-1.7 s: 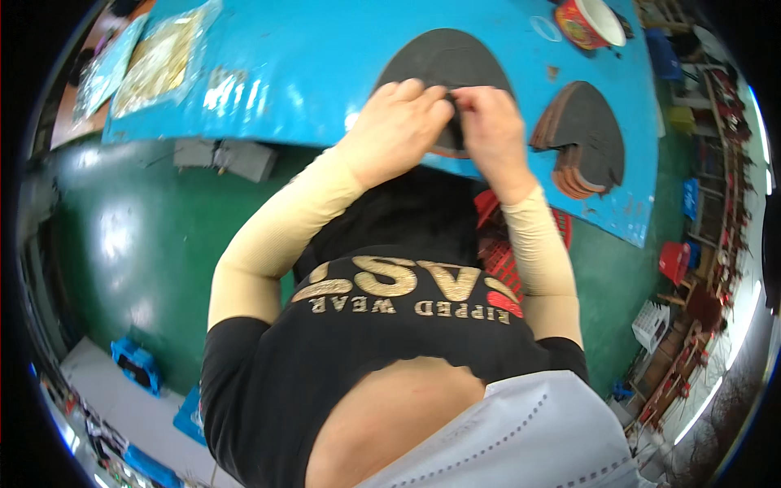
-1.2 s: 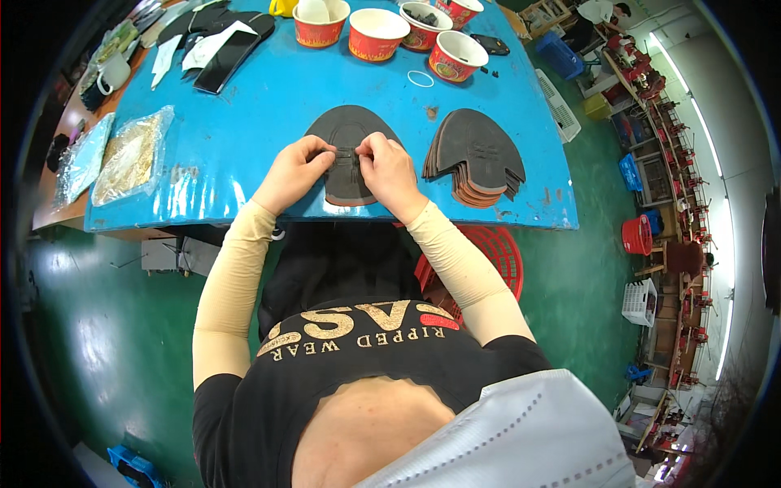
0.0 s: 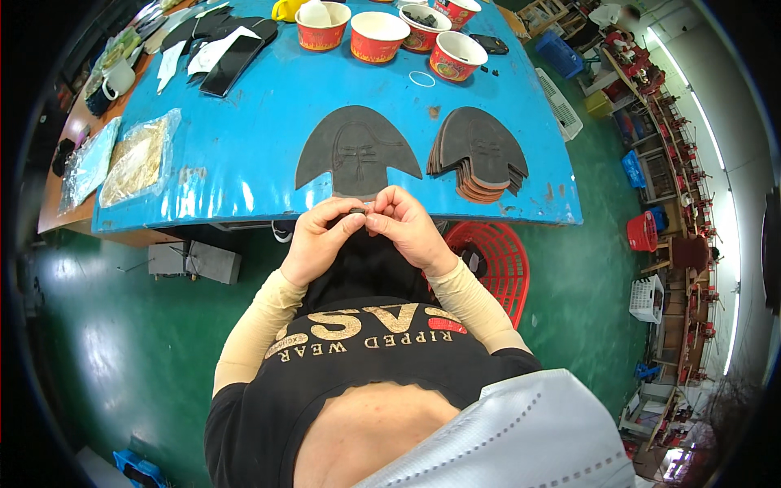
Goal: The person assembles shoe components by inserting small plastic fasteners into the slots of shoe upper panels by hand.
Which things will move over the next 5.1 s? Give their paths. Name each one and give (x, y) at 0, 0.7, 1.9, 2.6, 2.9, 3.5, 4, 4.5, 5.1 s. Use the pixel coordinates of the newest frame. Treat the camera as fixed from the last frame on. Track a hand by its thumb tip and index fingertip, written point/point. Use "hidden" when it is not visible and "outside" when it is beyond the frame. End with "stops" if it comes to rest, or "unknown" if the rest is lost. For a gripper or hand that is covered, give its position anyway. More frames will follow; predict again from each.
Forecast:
left hand: (360, 220)/(365, 213) (361, 228)/(363, 220) (366, 233)/(371, 224) (361, 236)/(362, 225) (361, 232)/(360, 223) (340, 215)/(339, 202) (351, 217)/(347, 207) (349, 216)/(345, 207) (350, 190)/(349, 180)
right hand: (370, 217)/(379, 210) (368, 224)/(375, 218) (373, 228)/(384, 219) (373, 227)/(383, 221) (377, 222)/(388, 212) (395, 180)/(408, 173) (368, 155)/(376, 145) (362, 159)/(368, 150) (373, 150)/(380, 146)

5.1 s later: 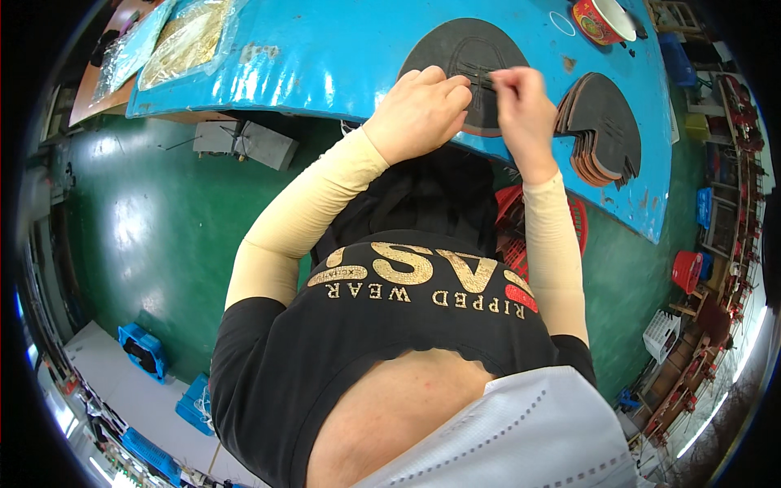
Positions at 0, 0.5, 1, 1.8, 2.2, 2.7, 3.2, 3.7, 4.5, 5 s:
left hand: (457, 113)/(460, 102) (458, 117)/(459, 105) (443, 114)/(444, 108) (453, 119)/(457, 109) (447, 118)/(453, 105) (450, 98)/(455, 86) (452, 99)/(452, 90) (453, 97)/(452, 91) (461, 160)/(466, 146) (459, 165)/(468, 145)
right hand: (497, 78)/(507, 77) (489, 100)/(490, 92) (492, 107)/(492, 100) (505, 105)/(513, 99) (471, 112)/(472, 99) (475, 103)/(476, 94) (491, 119)/(503, 114) (488, 123)/(500, 112) (470, 157)/(479, 149) (473, 162)/(483, 151)

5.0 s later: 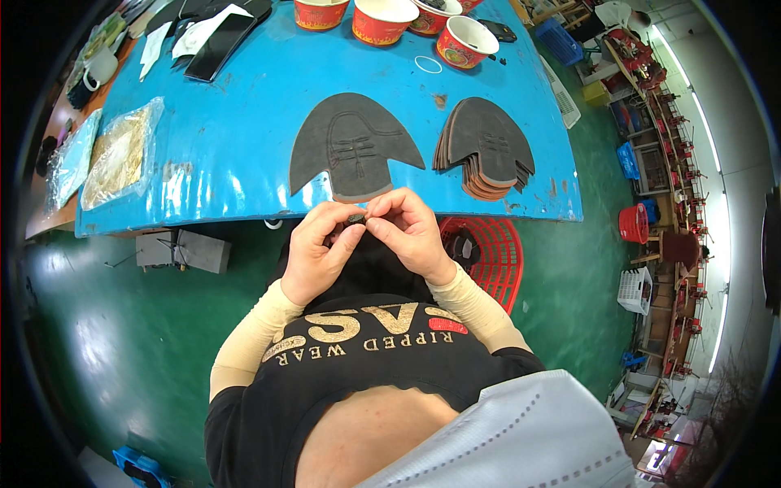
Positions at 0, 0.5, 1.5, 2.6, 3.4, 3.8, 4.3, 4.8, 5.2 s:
dark leather shoe upper panel: (354, 143) (354, 143) (354, 143) (354, 143) (354, 143) (351, 149) (469, 101) (484, 128) (490, 131)
small black lump: (356, 220) (361, 219) (360, 224) hidden (343, 181) (309, 187) (290, 185) (318, 175) (314, 86)
left hand: (360, 231)/(361, 211) (358, 231)/(365, 213) (368, 235)/(368, 218) (368, 217)/(369, 205) (351, 199)/(352, 179) (317, 194)/(315, 182) (285, 182)/(293, 173) (319, 175)/(323, 160) (320, 93)/(309, 81)
right hand: (370, 224)/(376, 212) (375, 223)/(383, 211) (377, 224)/(384, 213) (394, 150)/(406, 145) (355, 202)/(379, 194) (388, 150)/(403, 115) (516, 118)/(516, 111) (516, 130)/(516, 122) (546, 141)/(536, 139)

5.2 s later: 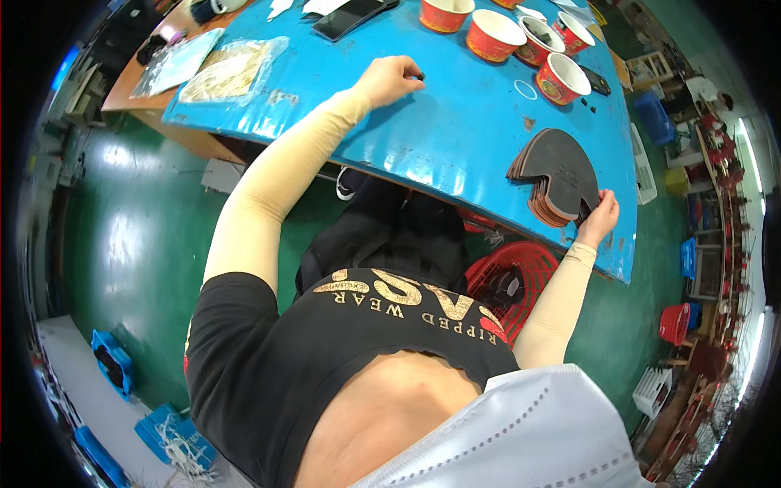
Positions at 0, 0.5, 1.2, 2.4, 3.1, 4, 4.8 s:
dark leather shoe upper panel: (563, 168) (546, 165) (549, 167) (546, 167) (548, 165) (454, 109) (443, 125)
stack of dark shoe upper panels: (556, 177) (556, 177) (556, 177) (556, 177) (550, 175) (469, 107) (447, 132)
small black lump: (419, 77) (428, 69) (439, 58) stops
left hand: (421, 85)/(414, 73) (429, 55)/(420, 48) (414, 47)/(415, 38) (445, 83)/(448, 80) (527, 150)/(517, 124) (428, 120)/(419, 94) (413, 105)/(412, 117)
right hand: (611, 192)/(603, 189) (595, 183)/(588, 184) (591, 183)/(586, 184) (581, 172)/(580, 173) (574, 176)/(567, 170) (478, 140)/(496, 103) (534, 311)/(534, 293)

